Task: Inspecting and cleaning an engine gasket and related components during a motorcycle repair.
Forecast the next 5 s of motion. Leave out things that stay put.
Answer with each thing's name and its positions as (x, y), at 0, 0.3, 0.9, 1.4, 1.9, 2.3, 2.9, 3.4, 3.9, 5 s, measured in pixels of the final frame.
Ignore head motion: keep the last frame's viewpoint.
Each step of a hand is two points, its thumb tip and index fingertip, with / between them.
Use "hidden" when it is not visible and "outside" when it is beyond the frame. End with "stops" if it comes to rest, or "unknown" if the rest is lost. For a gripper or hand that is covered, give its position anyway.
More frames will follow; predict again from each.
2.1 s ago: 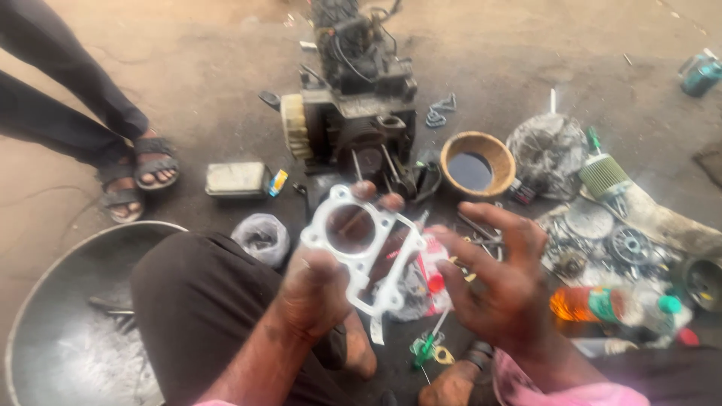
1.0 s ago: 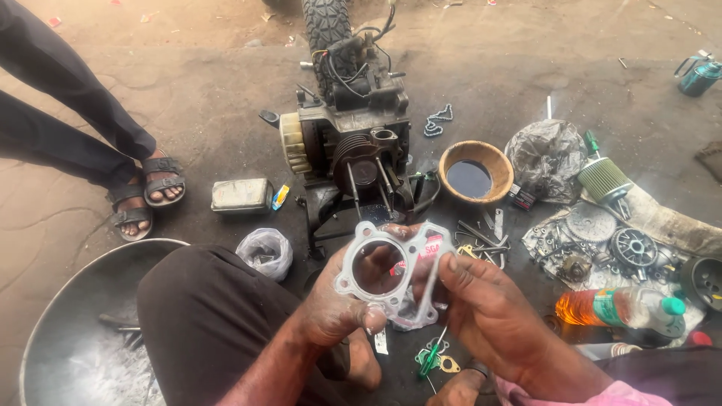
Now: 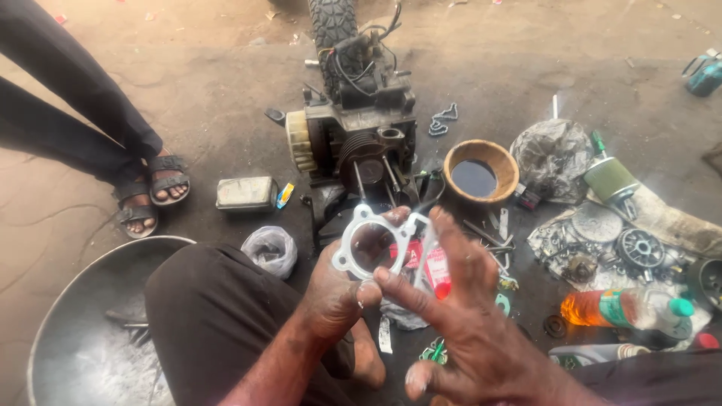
silver metal cylinder head gasket: (386, 253) (392, 260) (389, 261) (373, 255) (367, 252) (366, 259) (397, 284) (409, 288) (391, 269) (415, 302)
left hand: (365, 293)/(396, 215) (368, 303)/(406, 222) (358, 307)/(406, 223) (381, 291)/(393, 221) (340, 287)/(371, 208) (347, 294)/(374, 214) (363, 328)/(420, 234) (376, 326)/(425, 249) (357, 293)/(403, 225) (390, 323)/(435, 276)
right hand: (416, 383)/(384, 278) (414, 373)/(385, 269) (419, 401)/(381, 292) (395, 396)/(378, 303) (415, 351)/(409, 268) (432, 395)/(410, 311) (469, 261)/(441, 272) (483, 253)/(466, 216) (439, 326)/(419, 244) (437, 364)/(398, 268)

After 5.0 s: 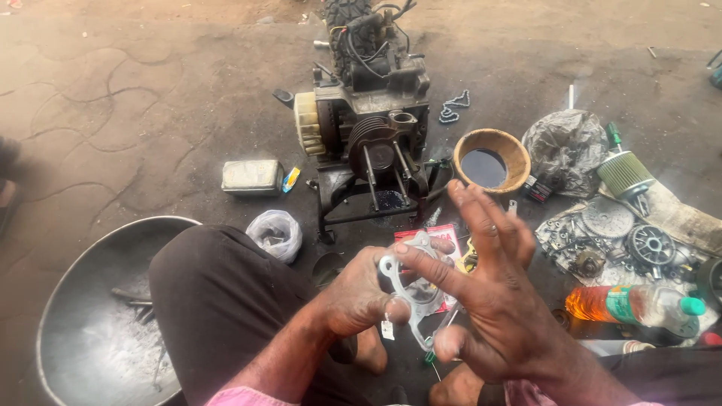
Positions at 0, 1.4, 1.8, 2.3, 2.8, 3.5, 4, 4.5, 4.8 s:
silver metal cylinder head gasket: (420, 288) (406, 263) (398, 250) (395, 251) (418, 265) (415, 272) (390, 255) (391, 242) (389, 243)
left hand: (395, 309)/(440, 262) (391, 298)/(430, 237) (366, 278)/(416, 218) (355, 277)/(413, 217) (402, 293)/(432, 236) (395, 301)/(436, 248) (366, 283)/(411, 217) (379, 285)/(402, 206) (378, 289)/(392, 202)
right hand: (444, 353)/(403, 252) (421, 331)/(395, 245) (424, 368)/(388, 265) (436, 341)/(403, 253) (438, 316)/(425, 225) (421, 355)/(390, 251) (431, 385)/(402, 287) (386, 354)/(396, 255) (402, 344)/(421, 249)

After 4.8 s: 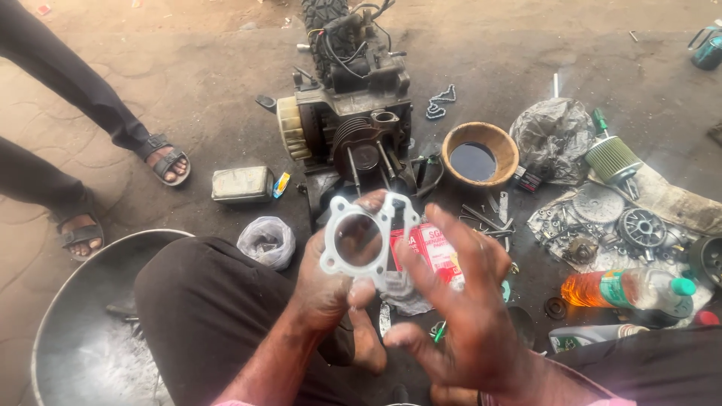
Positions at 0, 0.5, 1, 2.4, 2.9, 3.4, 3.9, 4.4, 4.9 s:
silver metal cylinder head gasket: (372, 242) (400, 271) (374, 253) (377, 241) (372, 239) (394, 258) (408, 267) (407, 268) (404, 254)
left hand: (360, 289)/(376, 201) (394, 333)/(425, 232) (361, 297)/(389, 208) (353, 280)/(388, 204) (351, 276)/(385, 203) (365, 291)/(405, 212) (396, 308)/(424, 227) (402, 310)/(425, 227) (396, 282)/(412, 221)
right hand: (388, 341)/(403, 247) (419, 275)/(430, 211) (410, 288)/(412, 216) (385, 321)/(394, 262) (377, 324)/(376, 268) (421, 327)/(404, 221) (425, 321)/(395, 226) (416, 360)/(374, 266) (403, 308)/(400, 259)

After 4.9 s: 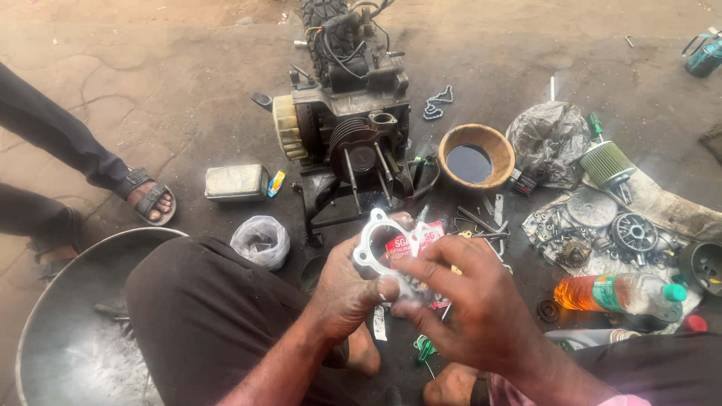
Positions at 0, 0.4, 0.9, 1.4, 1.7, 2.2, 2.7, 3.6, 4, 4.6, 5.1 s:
silver metal cylinder head gasket: (398, 257) (424, 257) (395, 290) (384, 273) (373, 257) (365, 251) (352, 245) (367, 247) (377, 249) (380, 263) (367, 255)
left hand: (389, 286)/(407, 223) (365, 288)/(407, 223) (335, 284)/(424, 233) (338, 273)/(400, 223) (324, 263)/(389, 211) (311, 260)/(381, 206) (304, 243)/(368, 198) (319, 249)/(379, 201) (334, 257)/(379, 207) (332, 285)/(391, 209) (329, 274)/(388, 209)
right hand: (397, 312)/(394, 262) (478, 232)/(446, 244) (440, 252)/(413, 275) (410, 317)/(394, 233) (397, 346)/(380, 247) (394, 396)/(358, 304) (392, 358)/(376, 266) (386, 370)/(358, 273) (393, 305)/(394, 278) (447, 244)/(435, 262) (401, 334)/(396, 231)

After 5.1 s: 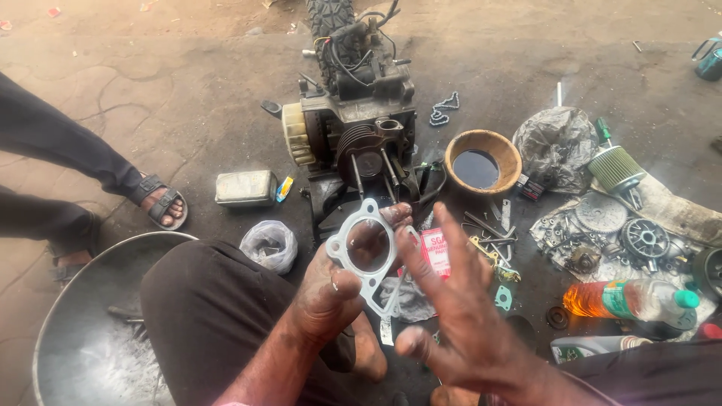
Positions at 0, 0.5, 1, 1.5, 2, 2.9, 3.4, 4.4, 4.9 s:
silver metal cylinder head gasket: (376, 259) (375, 254) (406, 271) (397, 265) (383, 262) (386, 256) (360, 256) hidden hidden
left hand: (338, 279)/(396, 213) (341, 272)/(394, 212) (375, 294)/(413, 226) (373, 287)/(422, 236) (351, 276)/(402, 221) (362, 282)/(406, 225) (320, 268)/(377, 212) unknown
right hand: (409, 340)/(404, 236) (392, 387)/(370, 281) (410, 340)/(396, 227) (407, 369)/(369, 266) (401, 346)/(388, 242) (397, 349)/(377, 247) (407, 340)/(393, 246) unknown

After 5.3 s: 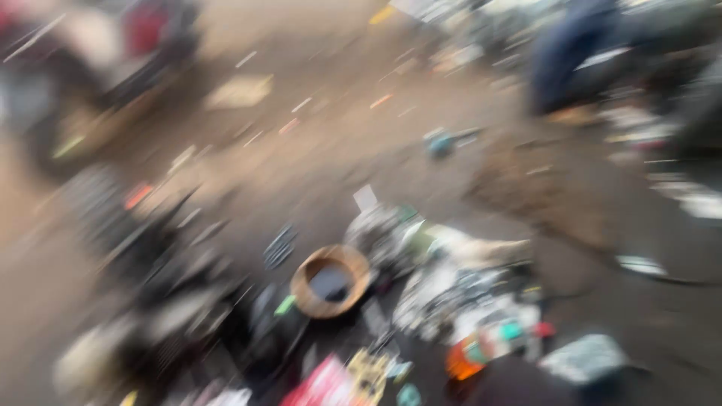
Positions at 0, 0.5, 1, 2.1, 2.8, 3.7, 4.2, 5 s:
silver metal cylinder head gasket: hidden outside outside outside (281, 389) (278, 396) outside outside
right hand: (333, 390)/(325, 383) outside outside/(260, 398) outside (315, 390)/(313, 393) (317, 395)/outside outside outside

